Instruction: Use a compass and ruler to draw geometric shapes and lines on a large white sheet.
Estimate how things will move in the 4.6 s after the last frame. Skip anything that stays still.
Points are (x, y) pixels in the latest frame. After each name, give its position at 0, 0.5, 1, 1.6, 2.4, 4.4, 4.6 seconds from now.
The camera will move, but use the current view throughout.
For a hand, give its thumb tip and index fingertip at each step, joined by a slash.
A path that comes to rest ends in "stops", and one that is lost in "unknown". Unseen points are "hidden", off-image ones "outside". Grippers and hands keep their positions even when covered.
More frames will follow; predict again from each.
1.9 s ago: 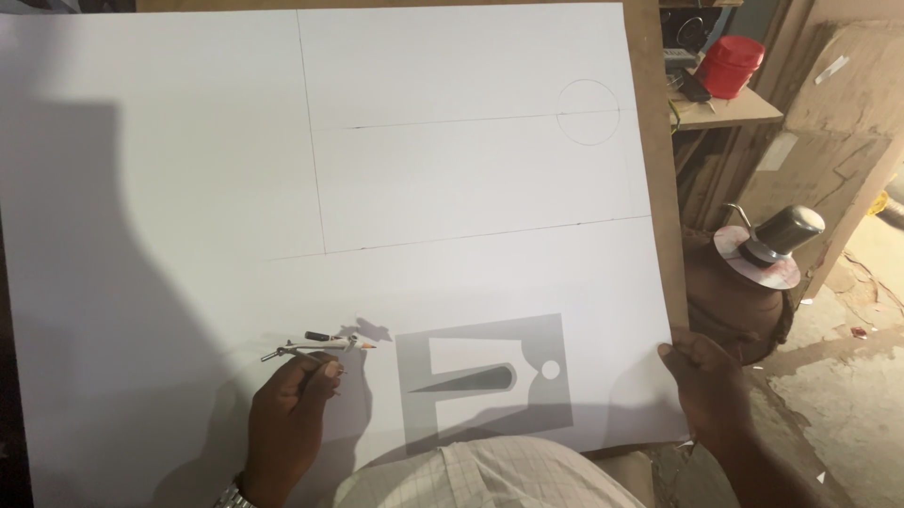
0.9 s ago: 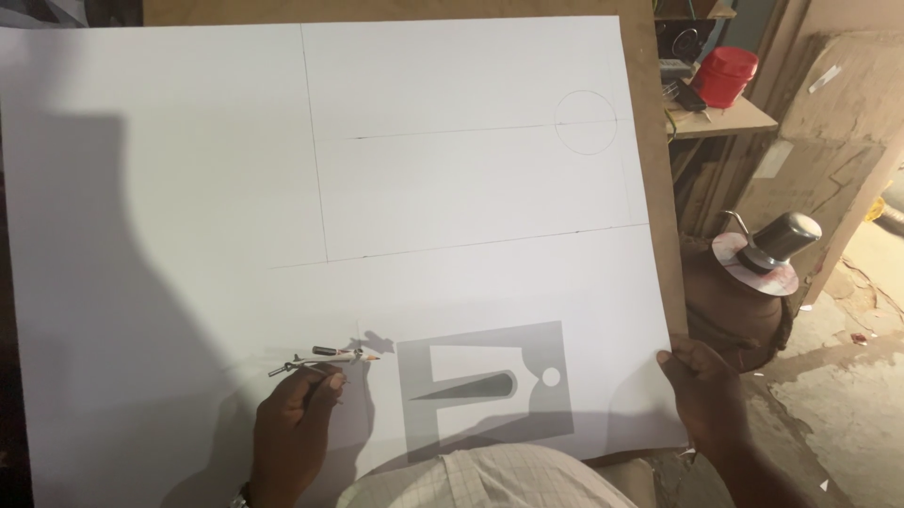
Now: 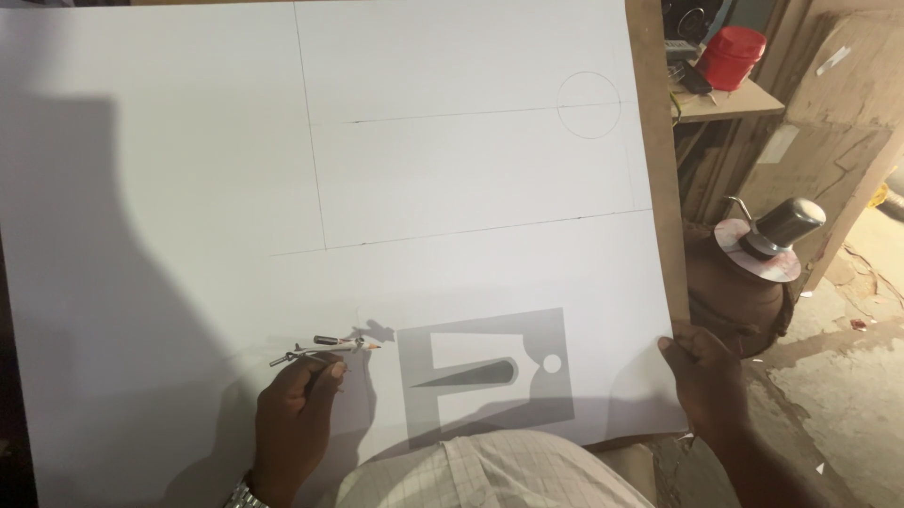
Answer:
metal drawing compass with pencil: (323, 349) (323, 350) (326, 350) (395, 381) (594, 366) (655, 328) (652, 333)
left hand: (337, 369)/(340, 368) (335, 369)/(338, 366) (337, 371)/(340, 371) (392, 393)/(396, 390) (336, 372)/(334, 368) unknown
right hand: (663, 342)/(666, 332) (664, 342)/(660, 336) (664, 327)/(654, 323) (662, 329)/(667, 312) (591, 386)/(581, 380) (635, 336)/(623, 338) (629, 334)/(617, 329)

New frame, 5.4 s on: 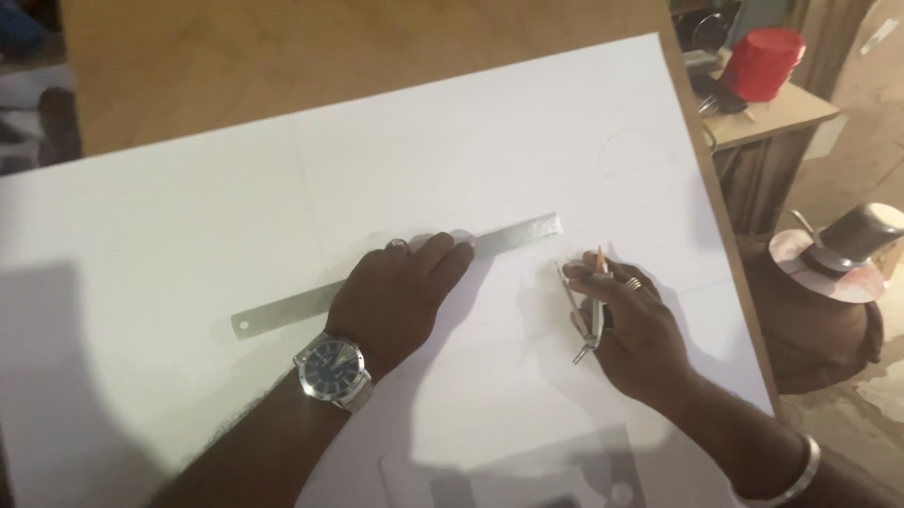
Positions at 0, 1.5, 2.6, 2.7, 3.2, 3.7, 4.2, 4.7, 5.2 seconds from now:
metal drawing compass with pencil: (586, 308) (590, 326) (591, 324) (590, 327) (596, 323) (663, 168) (642, 178) (637, 162) (630, 167)
steel ruler: (398, 275) (442, 245) (450, 255) (451, 252) (446, 252) (445, 252) (447, 245) (441, 253) (443, 258)
left hand: (435, 286)/(462, 248) (434, 262)/(467, 240) (434, 268)/(464, 251) (435, 263)/(467, 245) (432, 269)/(465, 253) (446, 268)/(476, 245) (461, 259)/(478, 232) (447, 271)/(473, 244) (444, 264)/(430, 244)
right hand: (580, 312)/(573, 281) (569, 329)/(563, 327) (569, 332)/(570, 334) (568, 336)/(568, 338) (589, 323)/(587, 321) (621, 184)/(619, 169) (601, 189)/(602, 178) (600, 171)/(604, 159) (594, 178)/(595, 166)

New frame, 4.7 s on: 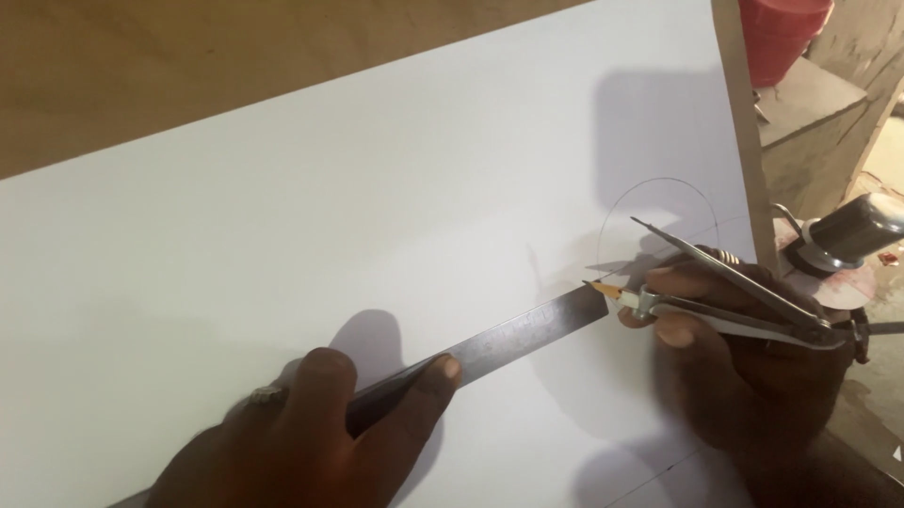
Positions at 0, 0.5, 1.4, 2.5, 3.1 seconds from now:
metal drawing compass with pencil: (742, 303) (716, 297) (713, 303) stops
left hand: (387, 440)/(427, 379) (382, 422)/(356, 378) (396, 420)/(330, 420) (392, 427)/(338, 416) (395, 438)/(392, 395)
right hand: (662, 308)/(663, 275) (645, 310)/(642, 282) (640, 314)/(636, 300) stops

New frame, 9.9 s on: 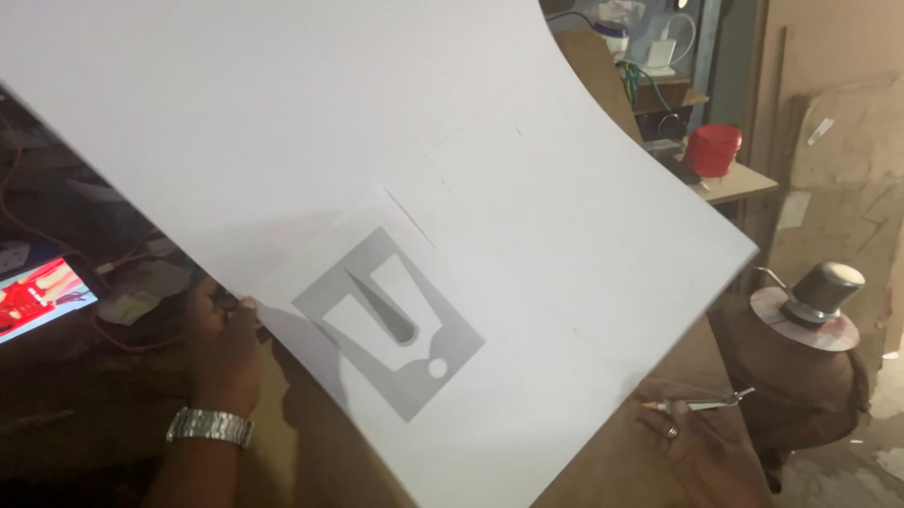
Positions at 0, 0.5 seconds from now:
metal drawing compass with pencil: (695, 402) (693, 422)
large white drawing sheet: (403, 176) (463, 266)
right hand: (685, 404)/(666, 385) (677, 428)/(659, 418)

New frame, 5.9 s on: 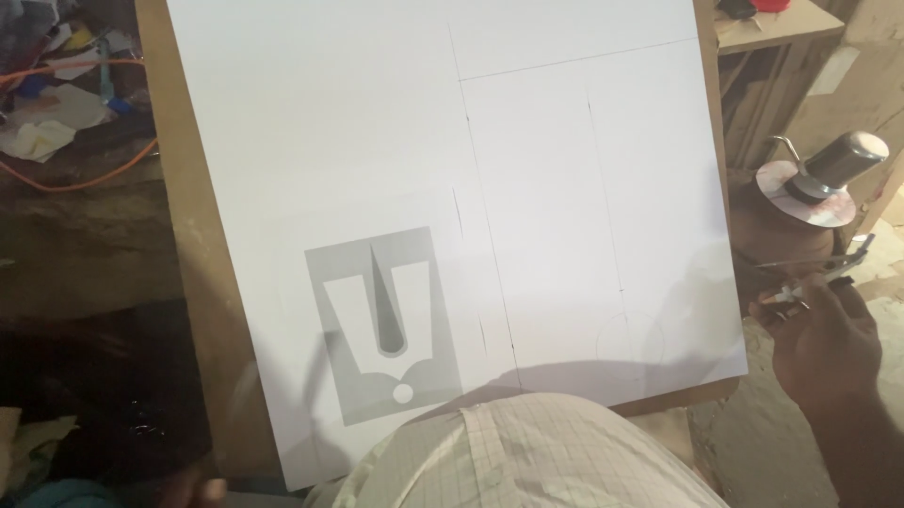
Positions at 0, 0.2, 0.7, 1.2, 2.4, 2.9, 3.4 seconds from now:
metal drawing compass with pencil: (808, 277) (806, 278) (797, 287) (733, 319) (723, 304) stops
steel ruler: hidden (284, 459) (312, 422) hidden (530, 376) (545, 376) (555, 369)
right hand: (800, 294)/(790, 279) (782, 298)/(774, 284) (777, 296)/(765, 284) (704, 320)/(689, 303) (680, 320)/(682, 319) (679, 345)/(679, 319) (691, 318)/(693, 318)

